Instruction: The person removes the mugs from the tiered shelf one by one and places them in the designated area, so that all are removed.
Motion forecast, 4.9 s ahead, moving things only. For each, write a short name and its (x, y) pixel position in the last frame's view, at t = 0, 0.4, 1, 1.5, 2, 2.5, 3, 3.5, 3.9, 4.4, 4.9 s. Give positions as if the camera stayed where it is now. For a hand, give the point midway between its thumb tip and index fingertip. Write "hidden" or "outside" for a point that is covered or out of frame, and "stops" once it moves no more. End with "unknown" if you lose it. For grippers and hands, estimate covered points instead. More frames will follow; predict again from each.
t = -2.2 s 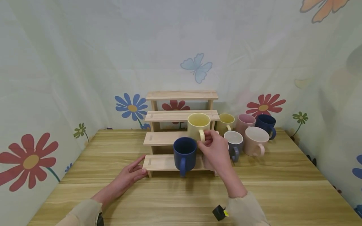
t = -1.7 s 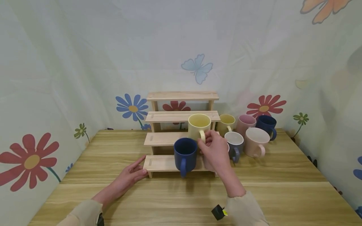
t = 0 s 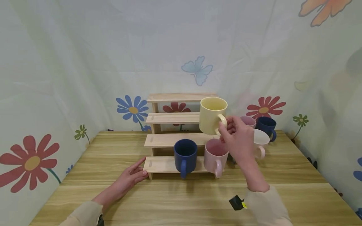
pale yellow mug: (213, 115) (231, 114) (261, 113) (282, 117) (289, 126) (284, 138) (282, 144) stops
right hand: (218, 123) (236, 123) (265, 124) (284, 127) (294, 136) (291, 145) (288, 153) (286, 155) (283, 154) (283, 153) (284, 148)

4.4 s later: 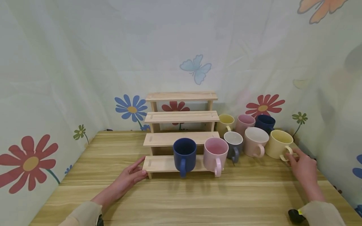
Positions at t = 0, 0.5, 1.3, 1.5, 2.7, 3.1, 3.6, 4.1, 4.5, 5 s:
right hand: (282, 151) (283, 147) (261, 137) (247, 139) (188, 162) (180, 165) (176, 167) (176, 166) (176, 168) (177, 164)

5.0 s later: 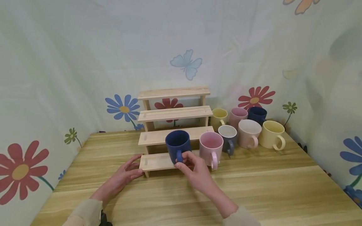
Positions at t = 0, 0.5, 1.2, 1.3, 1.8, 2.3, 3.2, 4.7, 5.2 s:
blue mug: (178, 146) (186, 129) (221, 116) (226, 117) (240, 134) (238, 147) (236, 159) stops
right hand: (173, 161) (182, 146) (216, 133) (220, 135) (234, 147) (233, 159) (233, 171) stops

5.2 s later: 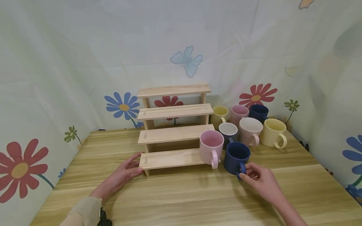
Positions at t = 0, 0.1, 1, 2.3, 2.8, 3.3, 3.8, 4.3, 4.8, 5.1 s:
pink mug: (212, 146) (212, 146) (212, 146) (212, 146) (211, 146) (211, 146) (212, 146) (220, 137) (241, 124) (248, 125)
right hand: (235, 171) (235, 171) (238, 162) (215, 155) (209, 158) (208, 159) (211, 158) (221, 151) (241, 140) (248, 139)

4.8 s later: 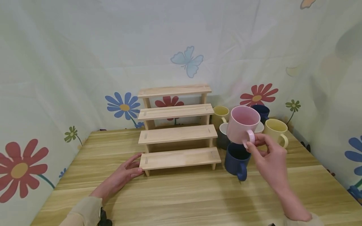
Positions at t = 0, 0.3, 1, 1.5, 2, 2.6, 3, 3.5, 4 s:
pink mug: (243, 124) (250, 125) (262, 134) (267, 139) (269, 147) (265, 157) stops
right hand: (243, 140) (250, 139) (267, 147) (272, 154) (272, 161) (270, 168) (267, 170) stops

